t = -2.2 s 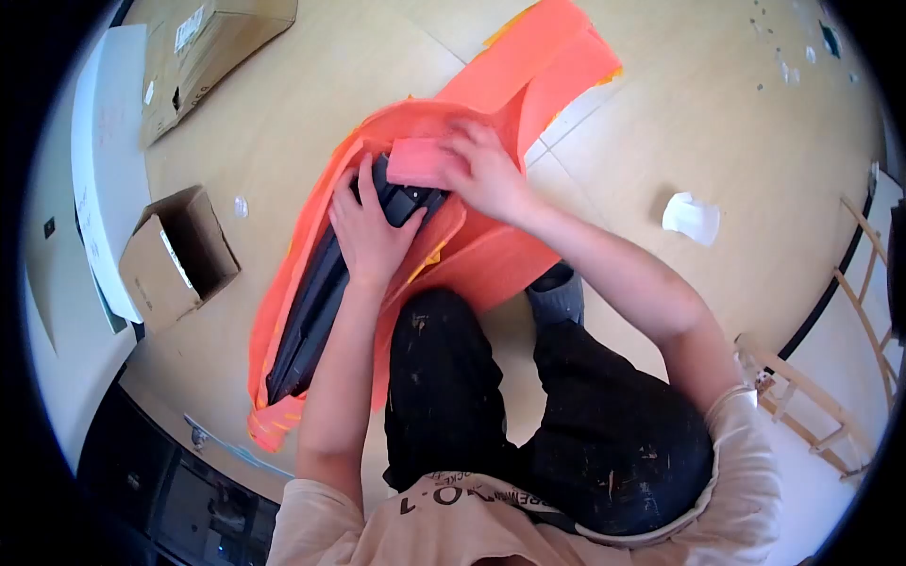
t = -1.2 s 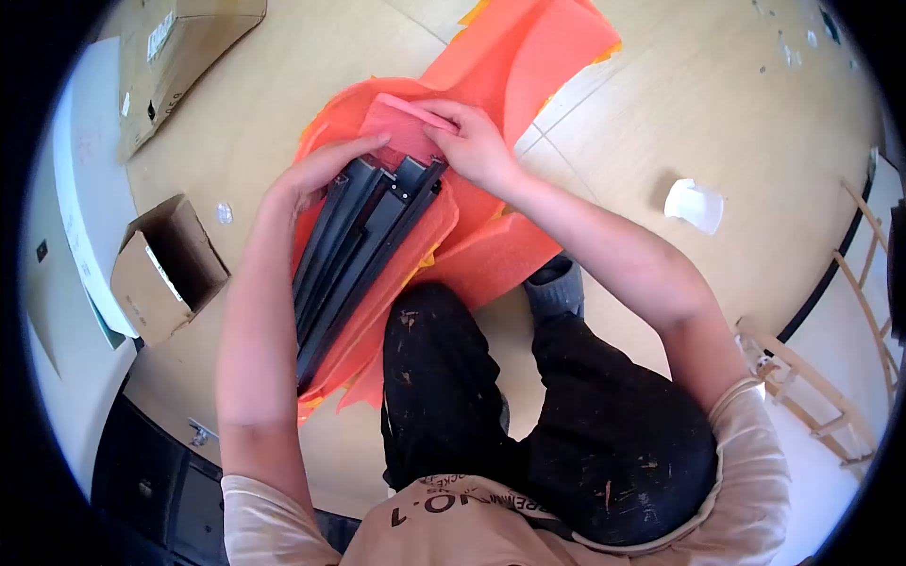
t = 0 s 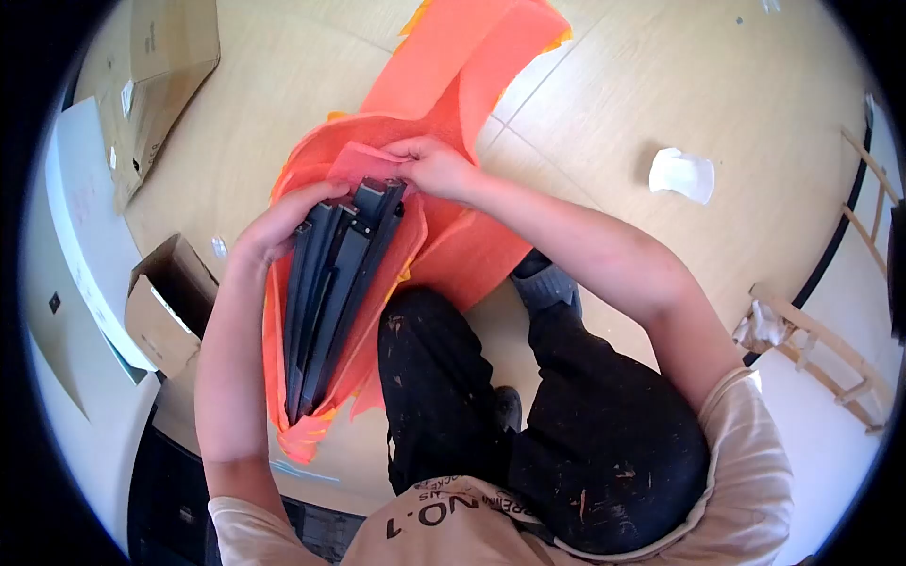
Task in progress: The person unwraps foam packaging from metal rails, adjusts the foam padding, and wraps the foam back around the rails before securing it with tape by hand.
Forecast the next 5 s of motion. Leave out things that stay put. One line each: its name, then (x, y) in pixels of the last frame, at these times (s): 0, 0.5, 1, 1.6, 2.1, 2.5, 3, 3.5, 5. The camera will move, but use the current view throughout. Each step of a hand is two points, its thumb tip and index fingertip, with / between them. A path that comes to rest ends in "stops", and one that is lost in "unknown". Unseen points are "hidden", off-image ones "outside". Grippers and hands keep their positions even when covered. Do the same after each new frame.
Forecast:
large orange-pink foam wrap: (389, 276) (381, 288) (389, 285) (406, 309) (387, 345) (389, 350) (378, 348) (376, 343) (314, 305)
bundle of black metal rails: (328, 283) (325, 291) (316, 320) (318, 338) (299, 366) (289, 426) stops
left hand: (343, 186)/(355, 199) (288, 212)/(275, 187) (401, 243)/(314, 197) (388, 232)/(309, 195) (353, 268)/(328, 234) (348, 290)/(302, 278) (355, 286)/(317, 278) (326, 282)/(288, 262) (301, 298)/(285, 299)
right hand: (388, 177)/(370, 171) (373, 213)/(374, 161) (487, 206)/(481, 185) (465, 81)/(455, 59) (383, 293)/(342, 276) (396, 318)/(354, 280) (372, 207)/(374, 176) (461, 249)/(461, 188) (287, 222)/(260, 199)

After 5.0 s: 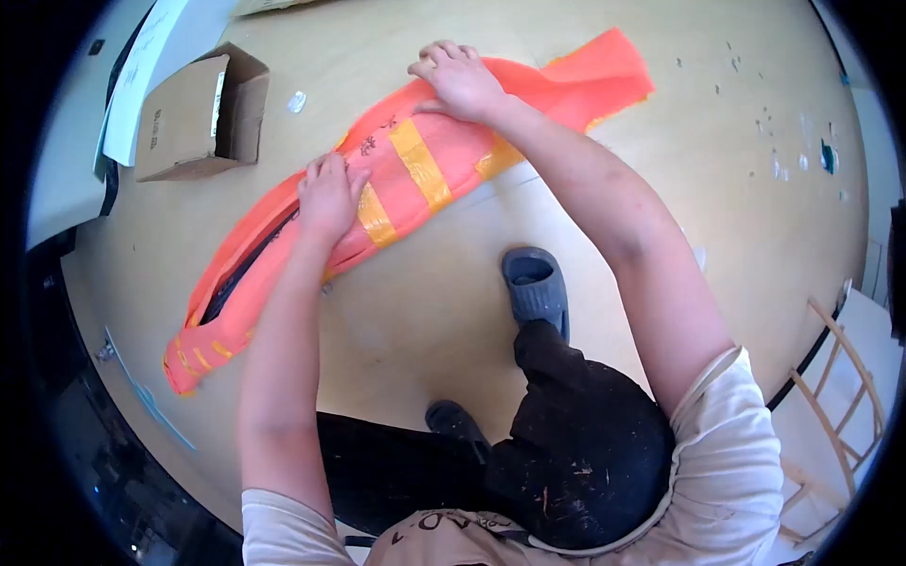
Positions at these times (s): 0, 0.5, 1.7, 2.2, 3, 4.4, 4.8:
large orange-pink foam wrap: (382, 177) (378, 183) (332, 234) (387, 243) (458, 254) (476, 273) (477, 272)
long strip of yellow tape: (420, 163) (420, 163) (420, 163) (420, 163) (420, 163) (546, 238) (542, 232)
left hand: (364, 171)/(343, 166) (361, 167)/(339, 163) (388, 168)/(381, 138) (410, 194)/(386, 167) (511, 200)/(506, 168) (555, 223)/(554, 218) (538, 192)/(536, 186)
right hand: (417, 103)/(415, 71) (414, 104)/(413, 100) (429, 213)/(431, 207) (550, 161)/(568, 158) (551, 213)/(557, 185) (575, 234)/(581, 226) (577, 234)/(584, 231)

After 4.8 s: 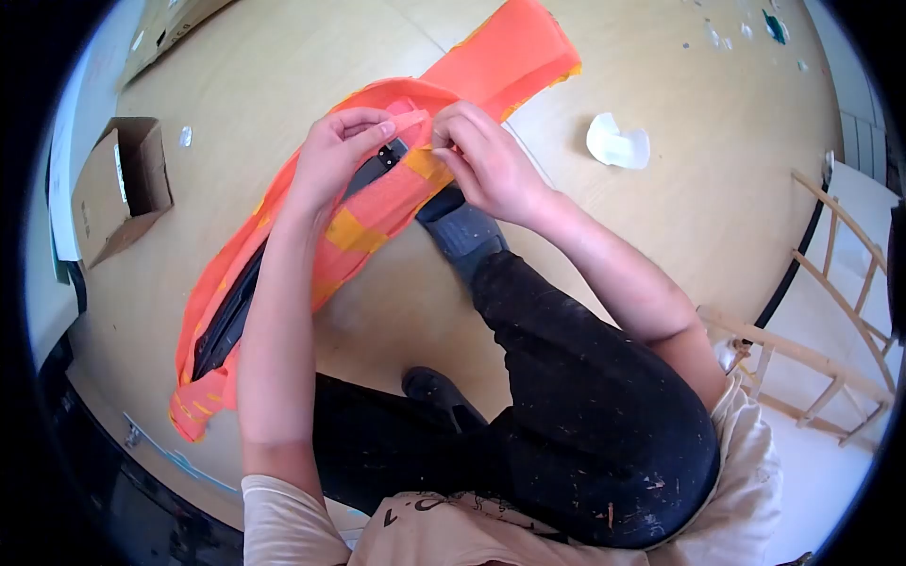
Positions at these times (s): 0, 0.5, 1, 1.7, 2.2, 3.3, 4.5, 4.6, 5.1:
large orange-pink foam wrap: (347, 233) (340, 238) (343, 228) (336, 212) (351, 219) (320, 202) (331, 181) (321, 172) (297, 155)
bundle of black metal rails: (252, 280) (252, 280) (252, 280) (256, 278) (259, 277) (240, 311) hidden hidden hidden
long strip of yellow tape: (429, 166) (424, 162) (418, 162) (467, 178) (491, 191) (471, 205) (483, 169) (484, 161) (479, 155)
left hand: (393, 125)/(395, 119) (406, 165)/(389, 157) (397, 114)/(383, 120) (351, 85)/(342, 89) (390, 115)/(384, 105) (403, 183)/(398, 177) (336, 118)/(335, 126) (322, 100)/(327, 108) (305, 80)/(310, 87)
right hand: (445, 153)/(447, 146) (433, 153)/(441, 141) (429, 158)/(432, 149) (504, 197)/(500, 186) (528, 195)/(525, 190) (504, 252)/(505, 242) (560, 222)/(558, 216) (557, 218)/(554, 213) (547, 217)/(546, 212)

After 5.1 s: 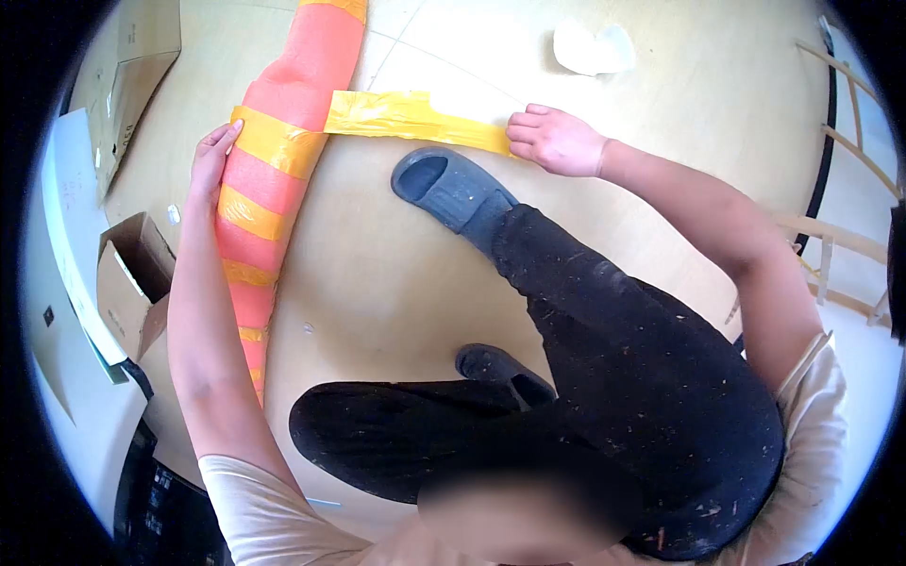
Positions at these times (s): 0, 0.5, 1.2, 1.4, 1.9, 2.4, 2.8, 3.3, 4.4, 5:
large orange-pink foam wrap: (262, 191) (251, 217) (234, 240) (239, 231) (224, 235) (226, 242) (248, 241) (262, 211) (238, 235) (231, 204)
long strip of yellow tape: (411, 119) (421, 129) (424, 115) (452, 139) (418, 154) (309, 161) (301, 154) (391, 144) (380, 157) (383, 138)
left hand: (238, 124)/(247, 126) (246, 126)/(243, 127) (290, 152)/(244, 138) (275, 137)/(259, 130) (269, 156)/(263, 146) (270, 177)/(263, 165) (258, 167)/(260, 161) (245, 149)/(241, 151) (292, 194)/(252, 143) (240, 177)/(222, 127)
right hand: (528, 155)/(525, 150) (535, 167)/(532, 154) (544, 109)/(513, 94) (585, 177)/(556, 158) (293, 155)/(313, 155) (282, 144)/(293, 152) (299, 152)/(315, 156) (436, 187)/(457, 191) (369, 171)/(371, 154) (411, 158)/(423, 143)

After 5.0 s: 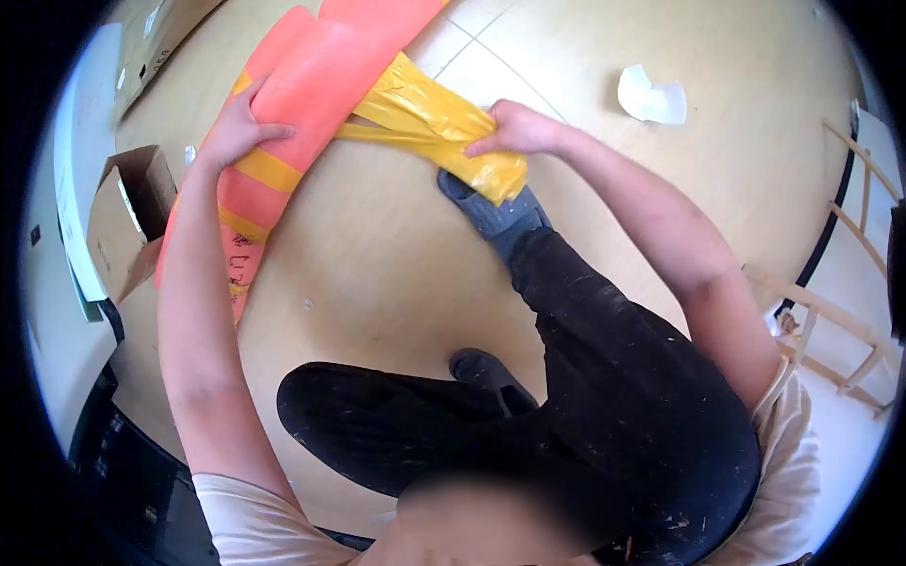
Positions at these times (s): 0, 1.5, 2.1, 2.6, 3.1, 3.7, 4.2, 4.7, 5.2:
large orange-pink foam wrap: (269, 156) (276, 170) (281, 219) (309, 251) (321, 247) (329, 260) (307, 247) (314, 236) (333, 259)
bundle of black metal rails: hidden hidden hidden (232, 317) (233, 332) (299, 252) (228, 390) hidden hidden
long strip of yellow tape: (439, 127) (583, 264) (539, 240) stops
left hand: (287, 129)/(278, 72) (210, 129)/(200, 115) (249, 180)/(260, 193) (306, 259)/(264, 233) (271, 238)/(251, 224) (278, 244)/(275, 238) (299, 263)/(289, 253) (284, 275)/(269, 242) (297, 313)/(291, 293)
right hand: (470, 156)/(481, 143) (677, 259)/(599, 193) (397, 97)/(398, 118) (435, 129)/(417, 118) (499, 122)/(497, 121) (438, 217)/(396, 189) (322, 202)/(313, 181) (324, 179)/(328, 166) (364, 219)/(393, 190)

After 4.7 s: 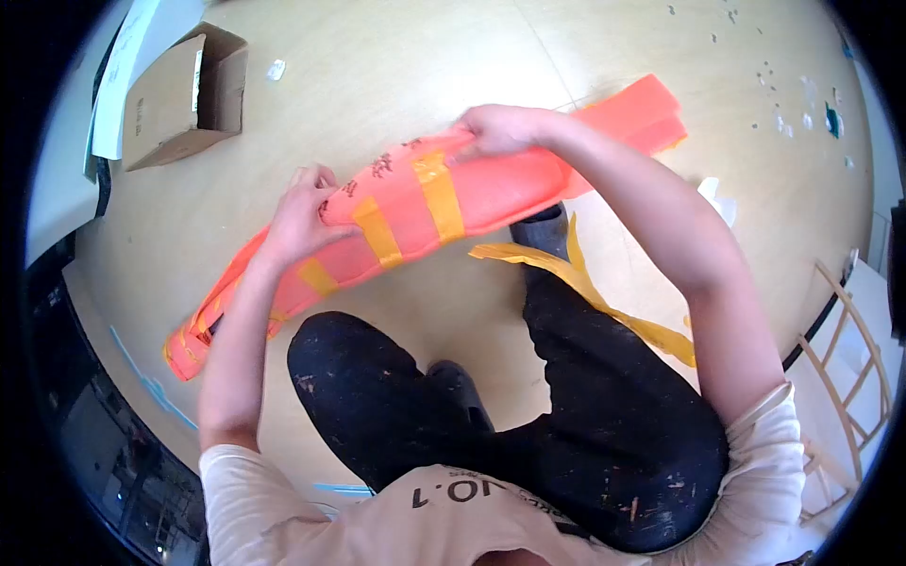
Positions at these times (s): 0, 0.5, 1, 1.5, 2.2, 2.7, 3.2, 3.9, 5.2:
large orange-pink foam wrap: (403, 212) (410, 242) (435, 222) (455, 197) (474, 232) (433, 197) (431, 192) (452, 213) (439, 221)
bundle of black metal rails: hidden hidden hidden hidden (478, 207) hidden hidden (249, 307) (243, 322)
long strip of yellow tape: (583, 283) (583, 283) (583, 283) (608, 240) (604, 261) stops
left hand: (352, 234)/(344, 194) (336, 277)/(336, 254) (432, 227)/(419, 178) (439, 204)/(434, 168) (456, 275)/(470, 231) (410, 176)/(411, 165) (407, 164)/(403, 153) (448, 206)/(436, 163) (453, 176)/(449, 163)
right hand: (450, 167)/(448, 156) (476, 222)/(500, 208) (475, 150)/(477, 141) (600, 255)/(604, 233) (583, 233)/(585, 228) (577, 217)/(588, 212) (554, 165)/(563, 154) (567, 225)/(575, 195) (462, 176)/(470, 156)

